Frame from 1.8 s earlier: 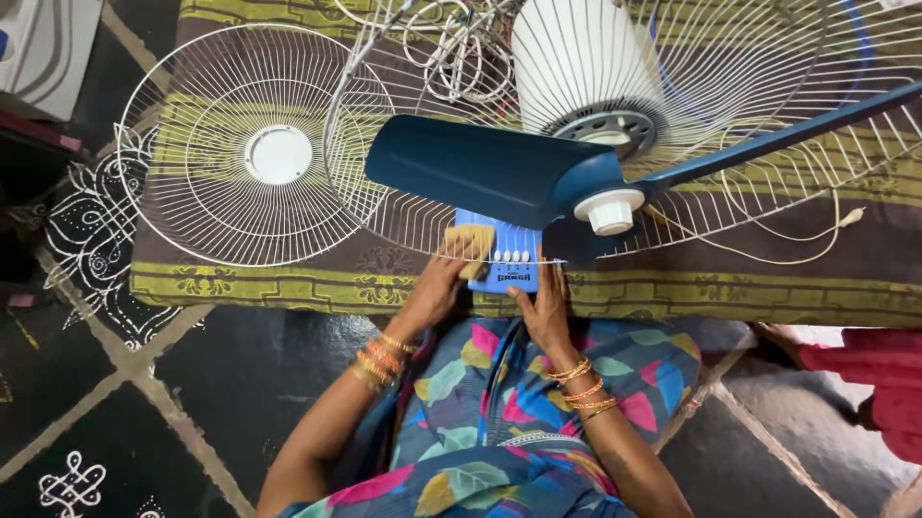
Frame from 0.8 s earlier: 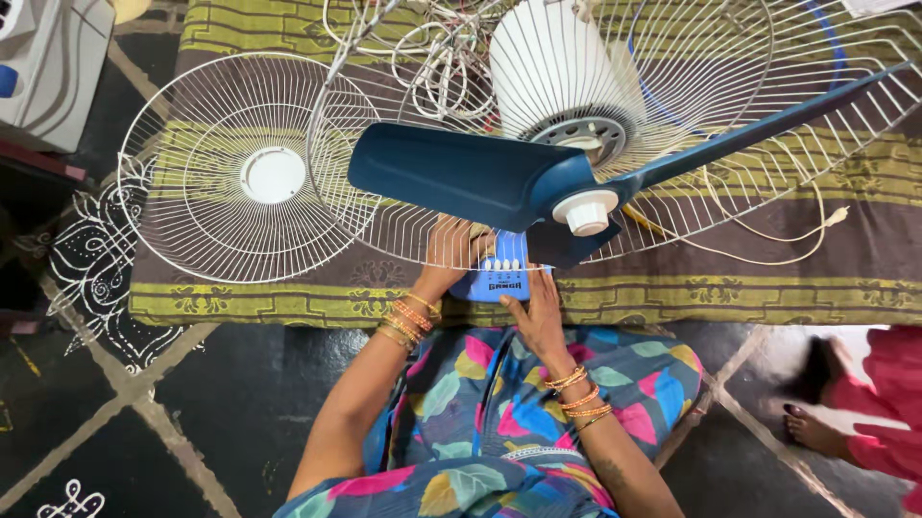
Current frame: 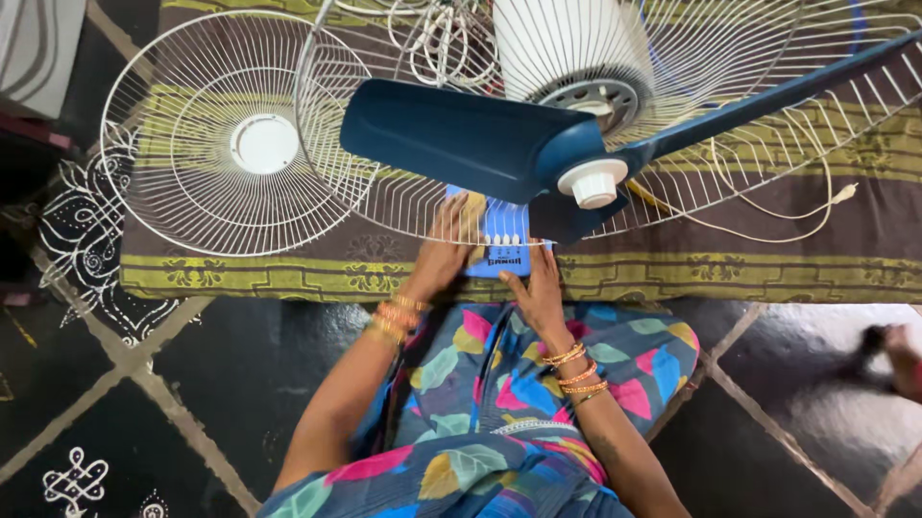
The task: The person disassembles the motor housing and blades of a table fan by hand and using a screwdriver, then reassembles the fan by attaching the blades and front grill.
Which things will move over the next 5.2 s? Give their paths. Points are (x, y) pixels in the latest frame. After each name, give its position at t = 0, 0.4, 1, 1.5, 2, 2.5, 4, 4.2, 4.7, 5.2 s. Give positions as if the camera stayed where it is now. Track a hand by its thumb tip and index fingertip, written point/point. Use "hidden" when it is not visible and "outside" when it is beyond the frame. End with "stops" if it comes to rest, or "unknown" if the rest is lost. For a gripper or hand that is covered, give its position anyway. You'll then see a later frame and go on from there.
yellow cleaning cloth: (468, 220) (468, 253) (449, 210) (454, 255) hidden hidden (571, 263) (650, 228) (663, 224) (663, 224)
left hand: (476, 238)/(477, 209) (473, 262)/(471, 231) (455, 210)/(453, 193) (450, 276)/(458, 247) (481, 188)/(473, 166) (483, 194)/(480, 174) (494, 265)/(489, 245) (453, 251)/(435, 224) (458, 267)/(434, 227) (456, 267)/(430, 231)
right hand: (502, 272)/(526, 236) (501, 278)/(525, 239) (501, 273)/(528, 231) (502, 272)/(528, 234) (503, 270)/(527, 230) (504, 268)/(528, 228) (587, 267)/(602, 235) (646, 234)/(702, 212) (548, 165)/(541, 142) (501, 170)/(501, 159)

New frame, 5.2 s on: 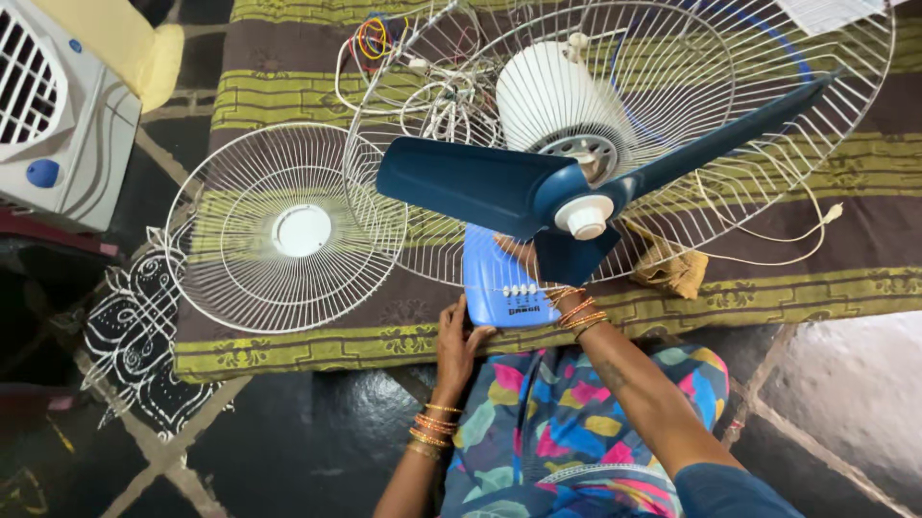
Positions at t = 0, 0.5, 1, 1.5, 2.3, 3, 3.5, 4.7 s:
left hand: (490, 331)/(463, 298) (480, 334)/(453, 308) (482, 327)/(455, 299) (476, 327)/(453, 299) (405, 306)/(384, 288) (369, 290)/(368, 286) (389, 300)/(381, 283) (430, 305)/(420, 285)
right hand: (525, 238)/(523, 227) (499, 233)/(511, 229) (490, 235)/(509, 241) (482, 248)/(518, 259) (551, 331)/(555, 295) (556, 335)/(558, 303) (548, 341)/(551, 320) (677, 233)/(686, 211)

